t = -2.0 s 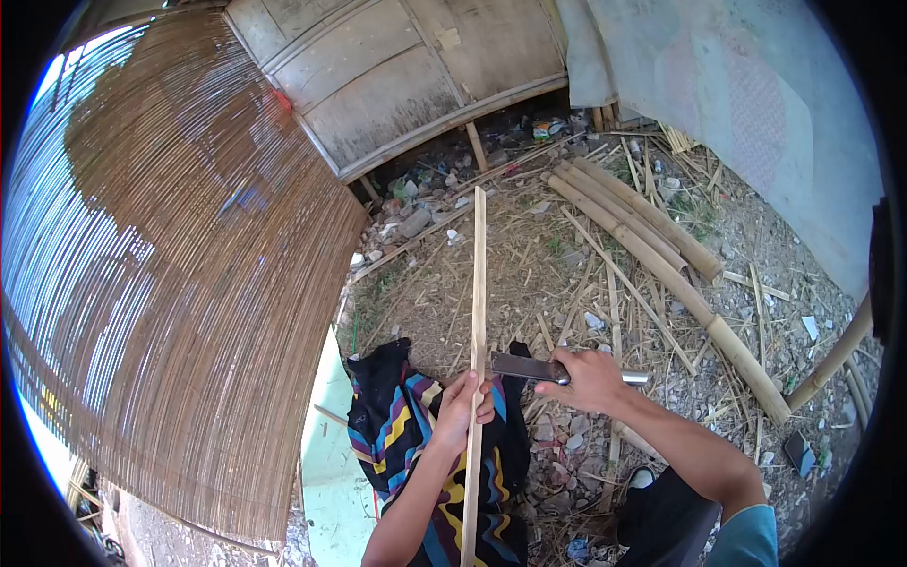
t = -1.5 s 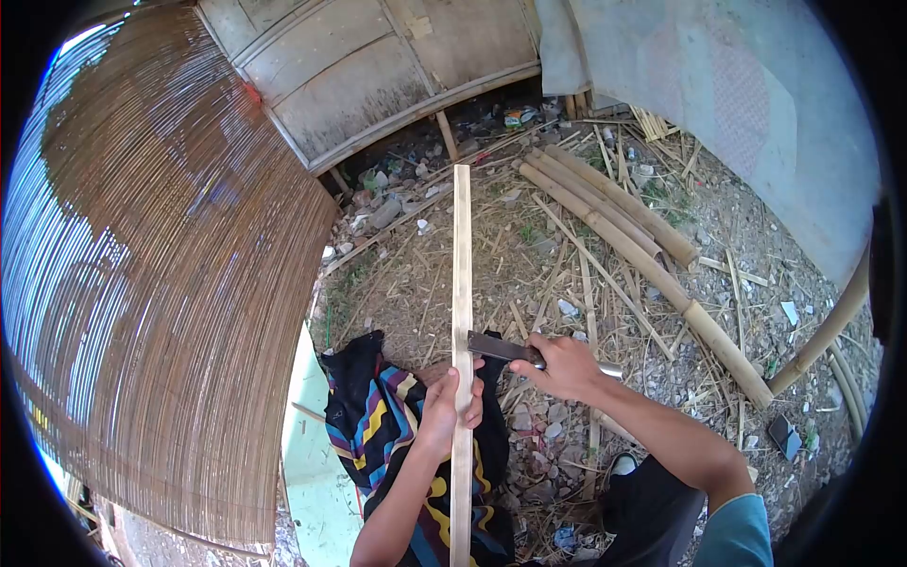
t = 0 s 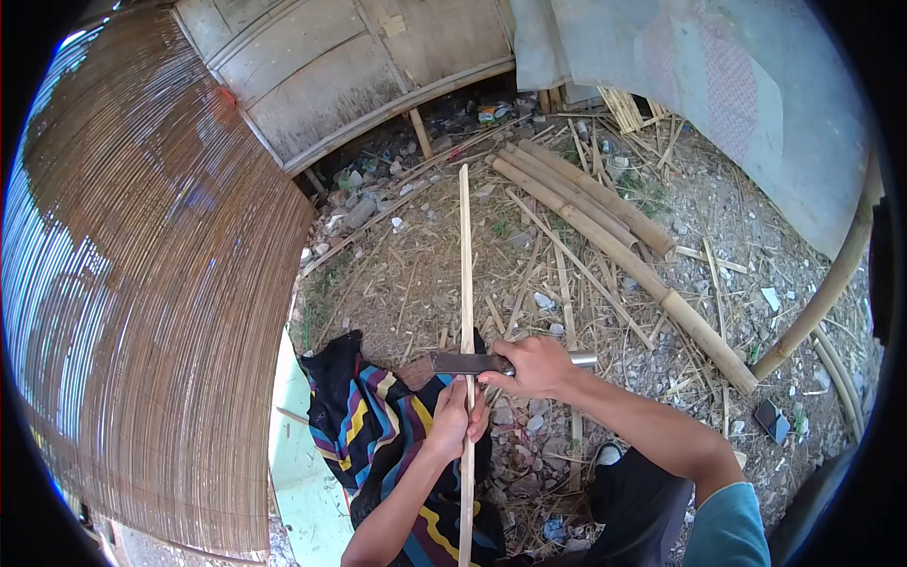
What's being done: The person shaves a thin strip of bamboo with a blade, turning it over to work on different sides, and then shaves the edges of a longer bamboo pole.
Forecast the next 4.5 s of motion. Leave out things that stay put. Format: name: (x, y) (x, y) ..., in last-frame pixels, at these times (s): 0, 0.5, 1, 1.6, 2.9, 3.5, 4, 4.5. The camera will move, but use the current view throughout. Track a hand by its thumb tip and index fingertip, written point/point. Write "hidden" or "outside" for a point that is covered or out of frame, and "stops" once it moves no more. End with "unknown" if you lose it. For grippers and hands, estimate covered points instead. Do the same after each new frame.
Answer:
thin flat bamboo strip: (469, 380) (481, 381) (501, 373) (582, 388) (517, 396) (517, 401) (531, 397) (574, 406)
knife with dark blade and metal handle: (505, 364) (521, 362) (575, 312) (659, 262) (573, 340) (558, 364) (589, 328) (663, 258)
left hand: (461, 371)/(475, 391) (476, 379)/(491, 397) (493, 392)/(507, 420) (545, 458)/(544, 471) (514, 426)/(517, 433) (519, 430)/(522, 417) (529, 439)/(526, 414) (542, 478)/(542, 458)
right hand: (481, 377)/(504, 353) (495, 378)/(522, 353) (558, 304)/(573, 302) (649, 246)/(659, 262) (548, 346)/(581, 337) (533, 379)/(564, 357) (562, 335)/(593, 323) (650, 242)/(666, 267)

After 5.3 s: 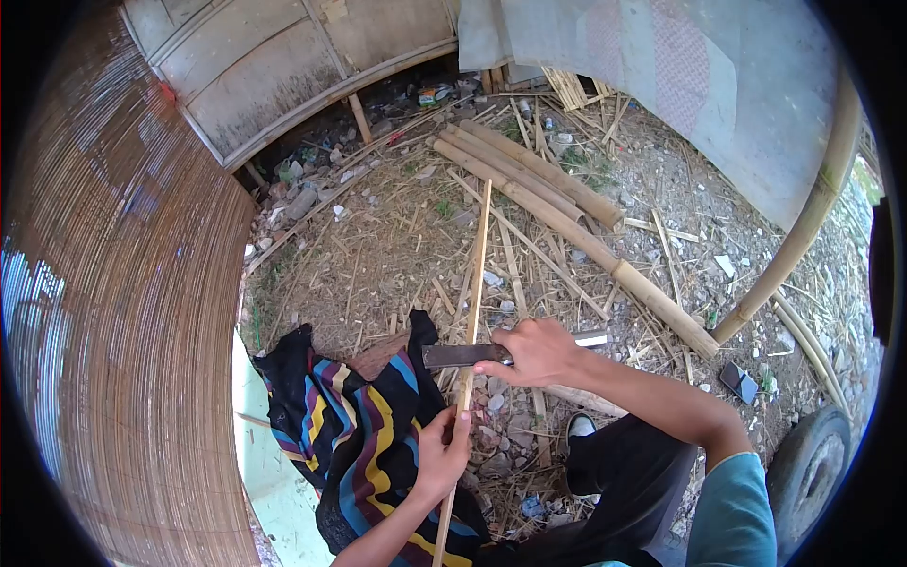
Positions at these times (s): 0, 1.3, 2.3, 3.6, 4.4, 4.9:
knife with dark blade and metal handle: (505, 353) (525, 339) (532, 313) (511, 345) (501, 360) (510, 369)
left hand: (468, 410)/(470, 406) (480, 413)/(482, 424) (480, 417)/(477, 425) (468, 402)/(473, 420) (465, 392)/(475, 400) (465, 396)/(473, 410)
right hand: (477, 369)/(506, 343) (505, 354)/(524, 331) (507, 327)/(533, 307) (485, 362)/(511, 335) (477, 381)/(504, 347) (485, 390)/(510, 357)

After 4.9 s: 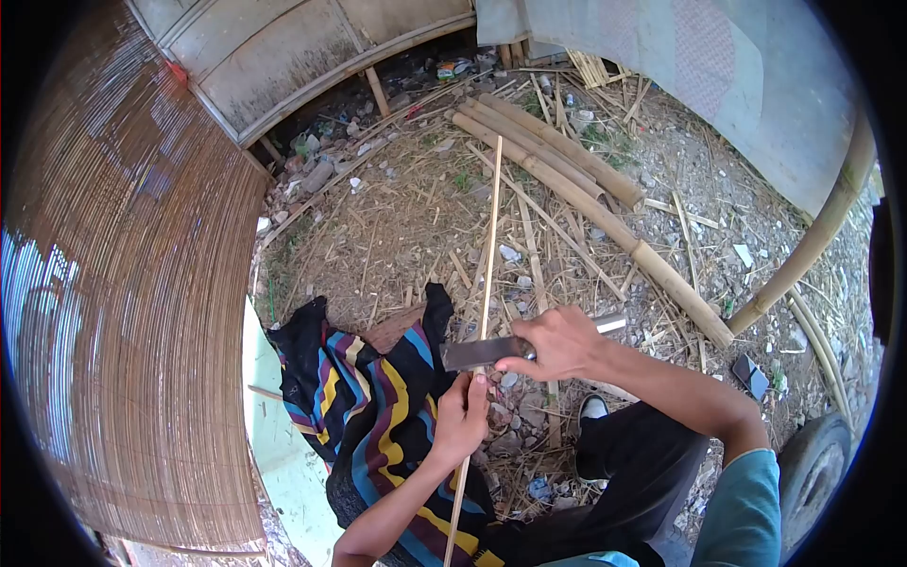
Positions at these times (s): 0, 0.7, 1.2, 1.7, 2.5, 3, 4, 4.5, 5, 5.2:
thin flat bamboo strip: (479, 369) (477, 332) (454, 312) (422, 313) (451, 344) (430, 331) (432, 353) (442, 373) (445, 367) (466, 384)
knife with dark blade and metal handle: (526, 346) (509, 352) (487, 352) (463, 337) (488, 253) (462, 343) (471, 325) (519, 279) (473, 342) (508, 263)
left hand: (479, 373)/(486, 387) (474, 370)/(477, 378) (441, 367)/(456, 384) (401, 345)/(433, 356) (449, 373)/(452, 360) (416, 354)/(439, 375) (438, 356)/(442, 367) (453, 371)/(454, 372) (448, 370)/(464, 371) (467, 391)/(474, 389)
right hand: (500, 367)/(527, 334) (482, 370)/(511, 335) (460, 364)/(487, 339) (435, 352)/(468, 329) (458, 259)/(498, 256) (435, 361)/(469, 330) (441, 343)/(481, 310) (489, 271)/(504, 283) (446, 357)/(473, 328) (478, 265)/(511, 262)

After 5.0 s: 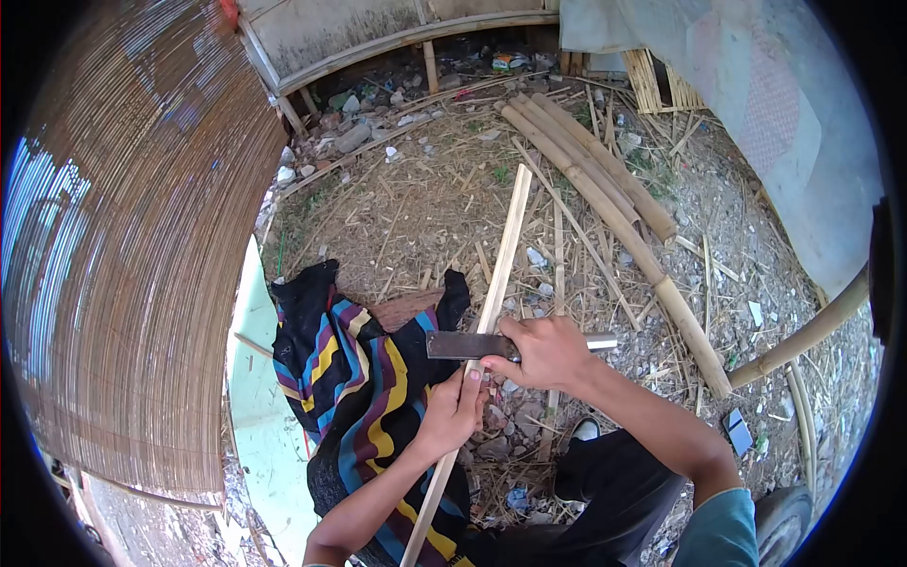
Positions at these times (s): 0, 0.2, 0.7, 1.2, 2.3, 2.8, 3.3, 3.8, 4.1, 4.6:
thin flat bamboo strip: (473, 366) (492, 387) (483, 376) (470, 372) (465, 376) (466, 373) (463, 378) (475, 360) (466, 365) (477, 368)
knife with dark blade and metal handle: (512, 346) (559, 272) (530, 319) (523, 349) (517, 362) (517, 337) (516, 352) (534, 331) (519, 340) (542, 299)
left hand: (477, 370)/(491, 373) (493, 395)/(496, 393) (492, 383)/(489, 376) (462, 361)/(484, 363) (457, 356)/(471, 361) (467, 359)/(480, 370) (462, 357)/(481, 365) (455, 349)/(493, 358) (474, 374)/(487, 368) (478, 397)/(478, 385)
right hand: (483, 358)/(512, 331) (531, 267)/(560, 270) (518, 312)/(530, 322) (515, 317)/(522, 372) (505, 347)/(520, 383) (508, 321)/(519, 347) (489, 370)/(511, 338) (504, 341)/(530, 319) (488, 353)/(517, 324) (509, 301)/(544, 285)

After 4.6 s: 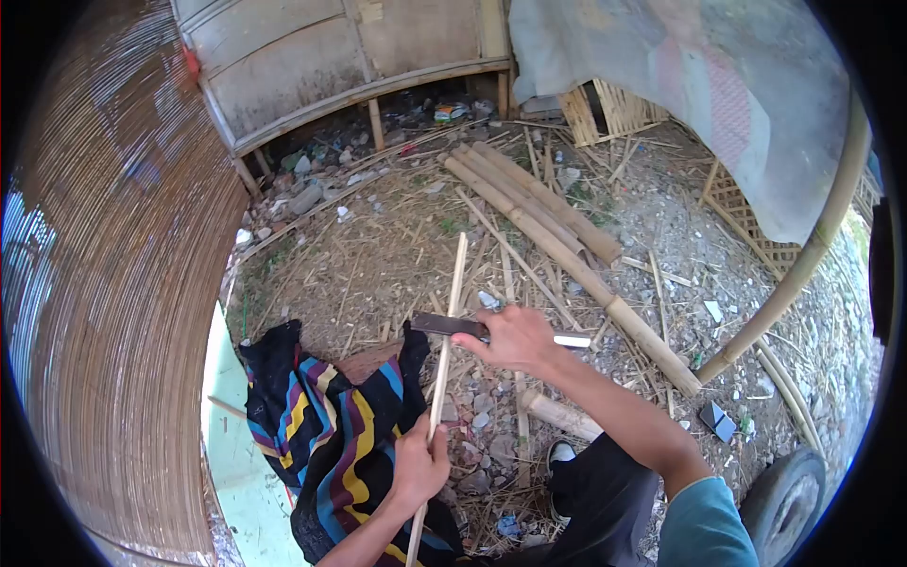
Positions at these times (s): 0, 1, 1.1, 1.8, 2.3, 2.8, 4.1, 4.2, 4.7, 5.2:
thin flat bamboo strip: (438, 400) (422, 395) (423, 393) (426, 405) (417, 393) (447, 411) (440, 410) (439, 413) (472, 418) (449, 412)
knife with dark blade and metal handle: (488, 332) (456, 405) (456, 403) (476, 373) (459, 398) (507, 308) (482, 376) (474, 396) (567, 289) (499, 385)
left hand: (442, 425)/(441, 415) (430, 423)/(432, 437) (432, 422)/(435, 435) (432, 411)/(448, 419) (437, 418)/(438, 434) (462, 437)/(448, 446) (453, 419)/(461, 433) (450, 414)/(460, 432) (475, 441)/(479, 457) (459, 413)/(462, 424)
right hand: (457, 336)/(489, 320) (429, 429)/(457, 388) (429, 424)/(458, 385) (451, 384)/(474, 365) (437, 419)/(458, 385) (479, 310)/(500, 307) (455, 384)/(478, 363) (446, 416)/(469, 384) (552, 271)/(564, 287) (472, 396)/(495, 376)

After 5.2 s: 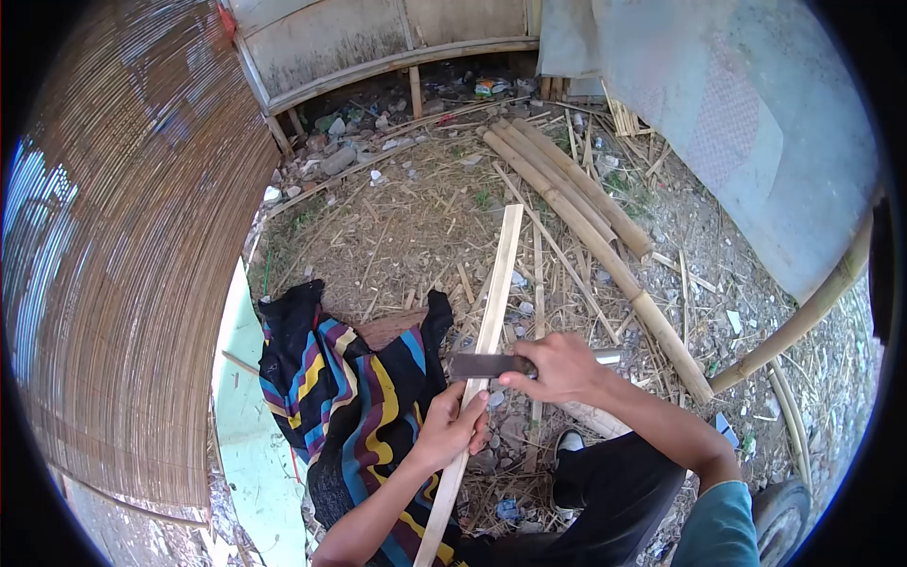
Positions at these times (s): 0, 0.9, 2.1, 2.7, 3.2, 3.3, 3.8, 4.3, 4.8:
thin flat bamboo strip: (475, 388) (471, 370) (461, 373) (463, 380) (459, 385) (463, 390) (463, 385) (471, 386) (485, 387)
knife with dark blade and metal handle: (529, 366) (533, 307) (523, 316) (508, 324) (497, 361) (509, 316) (503, 360) (526, 327) (607, 265)
left hand: (486, 391)/(487, 402) (477, 390)/(482, 394) (480, 376)/(486, 379) (478, 378)/(473, 396) (480, 379)/(475, 390) (479, 383)/(474, 390) (484, 380)/(474, 393) (486, 397)/(482, 403) (494, 411)/(490, 417)
right hand: (501, 374)/(525, 355) (500, 308)/(530, 303) (491, 324)/(525, 312) (473, 343)/(504, 328) (468, 377)/(503, 345) (478, 327)/(511, 310) (476, 368)/(506, 344) (499, 336)/(528, 324) (599, 246)/(607, 269)

